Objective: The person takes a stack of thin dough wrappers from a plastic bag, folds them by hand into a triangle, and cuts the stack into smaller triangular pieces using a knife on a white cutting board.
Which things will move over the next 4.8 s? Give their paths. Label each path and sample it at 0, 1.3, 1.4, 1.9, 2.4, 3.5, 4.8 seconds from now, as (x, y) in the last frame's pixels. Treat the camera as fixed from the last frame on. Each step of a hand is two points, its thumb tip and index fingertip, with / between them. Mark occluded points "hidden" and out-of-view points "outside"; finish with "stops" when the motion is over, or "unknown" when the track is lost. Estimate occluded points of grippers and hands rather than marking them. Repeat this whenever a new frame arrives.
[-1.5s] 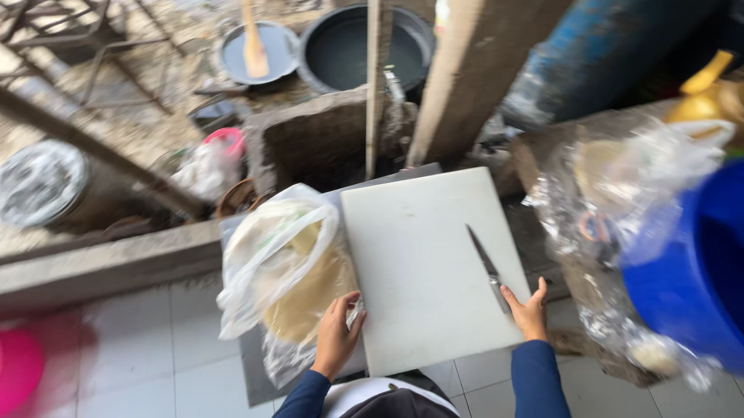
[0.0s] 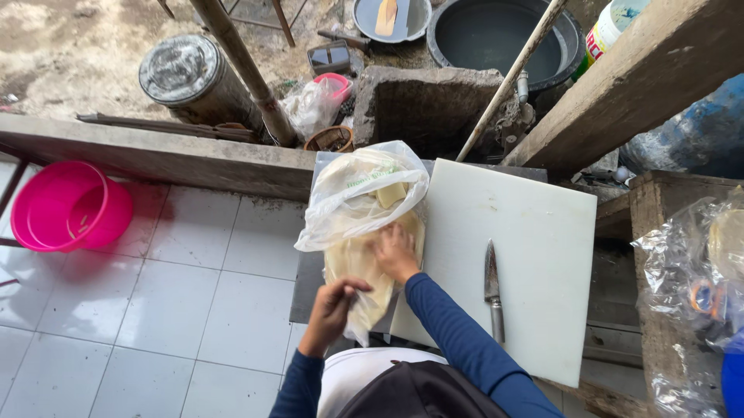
stack of round dough wrappers: (365, 273) (501, 265) (500, 265) (499, 273) (498, 270) (488, 266) (476, 262)
clear plastic bag: (364, 286) (485, 264) (482, 266) (484, 271) (483, 268) (472, 262) outside
left hand: (354, 284)/(367, 288) (415, 280)/(423, 263) (416, 284)/(420, 268) (419, 289)/(422, 287) (459, 275)/(459, 257) (452, 260)/(461, 258) (480, 250)/(480, 239)
right hand: (370, 242)/(381, 223) (538, 258)/(540, 262) (537, 257)/(539, 263) (551, 261)/(548, 266) (543, 265)/(535, 270) (562, 268)/(546, 256) (630, 292)/(661, 295)

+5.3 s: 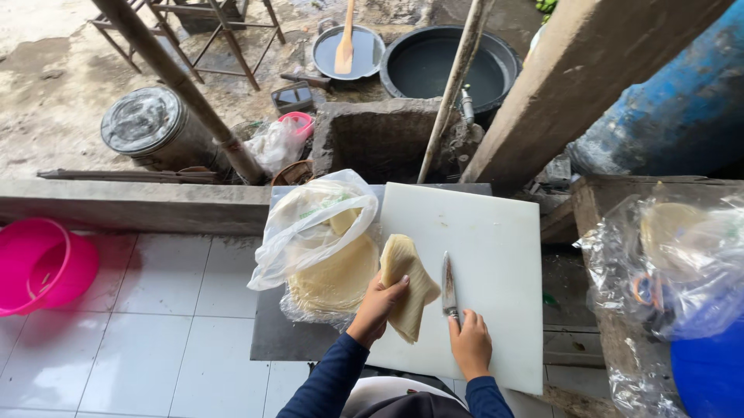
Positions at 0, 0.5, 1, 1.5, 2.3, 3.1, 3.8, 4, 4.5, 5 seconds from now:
kitchen knife: (450, 296) (541, 281) (515, 253) (519, 278) (453, 222) stops
white cutting board: (460, 282) (447, 282) (436, 272) (429, 266) stops
stack of round dough wrappers: (408, 286) (364, 303) (358, 305) (452, 282) (417, 288) (420, 300) stops
left hand: (406, 277)/(408, 264) (362, 297)/(363, 282) (355, 305)/(358, 295) (418, 277)/(421, 270) (394, 299)/(372, 269) (401, 281)/(401, 259) (400, 326)/(404, 317) (400, 287)/(403, 278) (400, 273)/(400, 259) (403, 275)/(406, 257)
right hand: (446, 319)/(465, 310) (523, 293)/(536, 304) (506, 276)/(517, 265) (509, 296)/(511, 298) (459, 271)/(477, 265) (433, 266)/(437, 263) (454, 332)/(448, 317) (441, 281)/(443, 279) (438, 264)/(441, 257) (440, 270)/(442, 268)

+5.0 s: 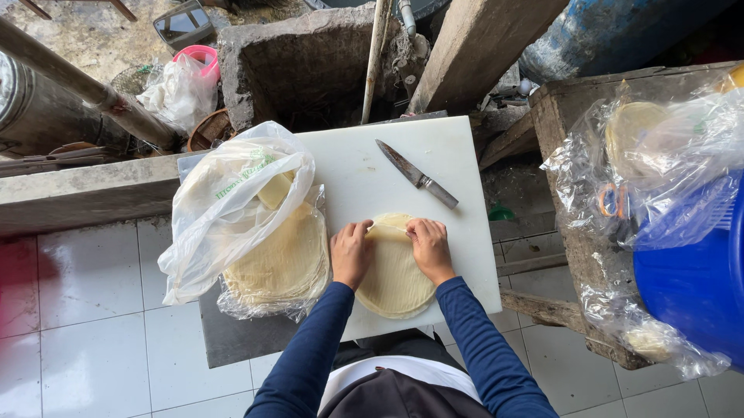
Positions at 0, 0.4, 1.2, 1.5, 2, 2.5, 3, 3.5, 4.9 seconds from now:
left hand: (369, 243)/(370, 223) (385, 253)/(386, 246) (367, 238)/(369, 229) (368, 242)/(365, 223) (362, 246)/(372, 235) (377, 246)/(375, 232) (374, 245)/(379, 244) (375, 238)/(378, 232) (375, 244)/(385, 237)
right hand: (408, 232)/(409, 231) (415, 255)/(414, 249) (410, 234)/(415, 225) (408, 234)/(413, 218) (410, 236)/(407, 222) (409, 239)/(405, 225) (415, 244)/(402, 234) (402, 235)/(403, 215) (403, 239)/(409, 229)

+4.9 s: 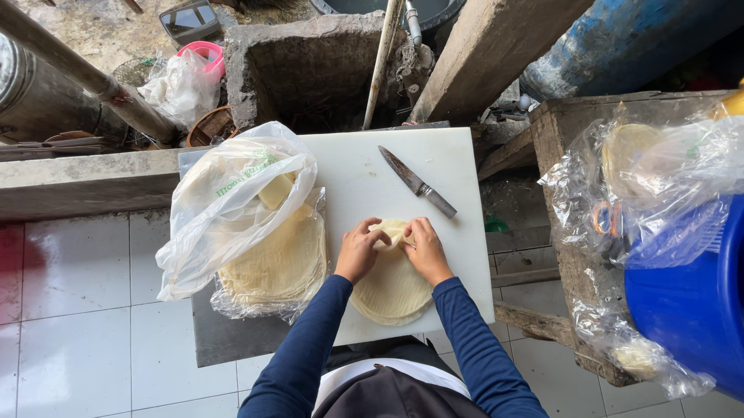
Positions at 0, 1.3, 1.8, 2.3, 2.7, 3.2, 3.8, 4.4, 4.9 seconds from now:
left hand: (375, 248)/(385, 241) (382, 239)/(381, 224) (376, 267)/(386, 257) (372, 246)/(370, 236) (368, 242)/(363, 228) (368, 242)/(370, 233) (368, 250)/(373, 229) (377, 302)/(393, 286) (375, 240)/(376, 234)
right hand: (404, 244)/(410, 234) (401, 239)/(401, 231) (427, 267)/(420, 258) (407, 239)/(410, 230) (403, 231)/(410, 216) (401, 234)/(404, 224) (413, 248)/(405, 242) (442, 291)/(426, 283) (415, 242)/(421, 235)

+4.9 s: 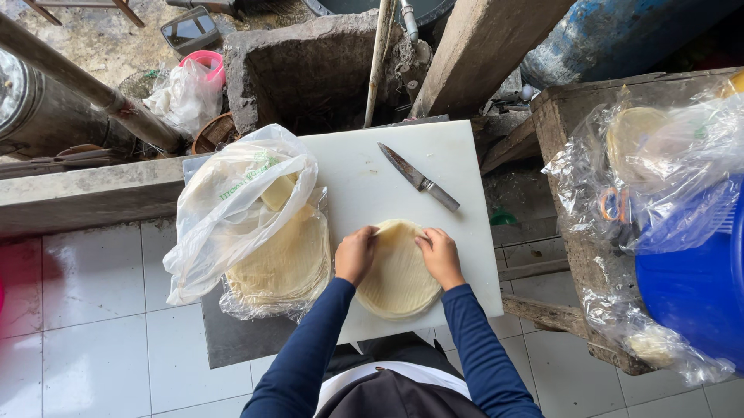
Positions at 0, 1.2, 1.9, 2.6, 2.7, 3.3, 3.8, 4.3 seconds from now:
left hand: (375, 237)/(377, 231) (366, 250)/(374, 243) (370, 247)/(374, 243) (386, 253)/(389, 241) (387, 252)/(391, 245) (397, 277)/(404, 272) (391, 242)/(390, 225) (389, 239)/(391, 233)
right hand: (416, 237)/(421, 230) (423, 250)/(421, 242) (411, 240)/(403, 231) (403, 256)/(402, 249) (399, 264)/(401, 253) (403, 228)/(406, 227) (405, 240)/(401, 236) (395, 252)/(400, 243)

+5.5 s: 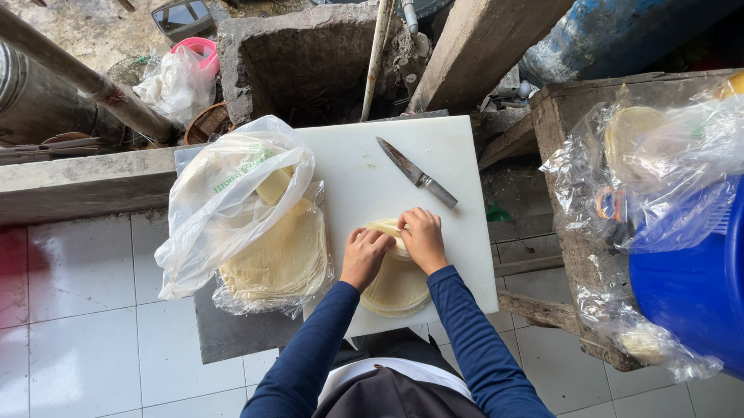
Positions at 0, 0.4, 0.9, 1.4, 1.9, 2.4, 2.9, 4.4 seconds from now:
stack of round dough wrappers: (393, 267) (393, 267) (392, 271) (399, 266) (393, 270) (389, 268) (392, 266) (393, 244)
left hand: (386, 246)/(390, 242) (382, 238)/(389, 229) (392, 246)/(395, 240) (388, 245)/(402, 240) (375, 245)/(370, 236) (370, 261)/(366, 238) (371, 306)/(377, 299) (371, 213)/(366, 209)
right hand: (401, 229)/(401, 227) (400, 238)/(398, 233) (418, 251)/(408, 240) (451, 260)/(431, 240) (408, 243)/(411, 236) (399, 257)/(408, 241) (397, 319)/(394, 310) (407, 215)/(415, 212)

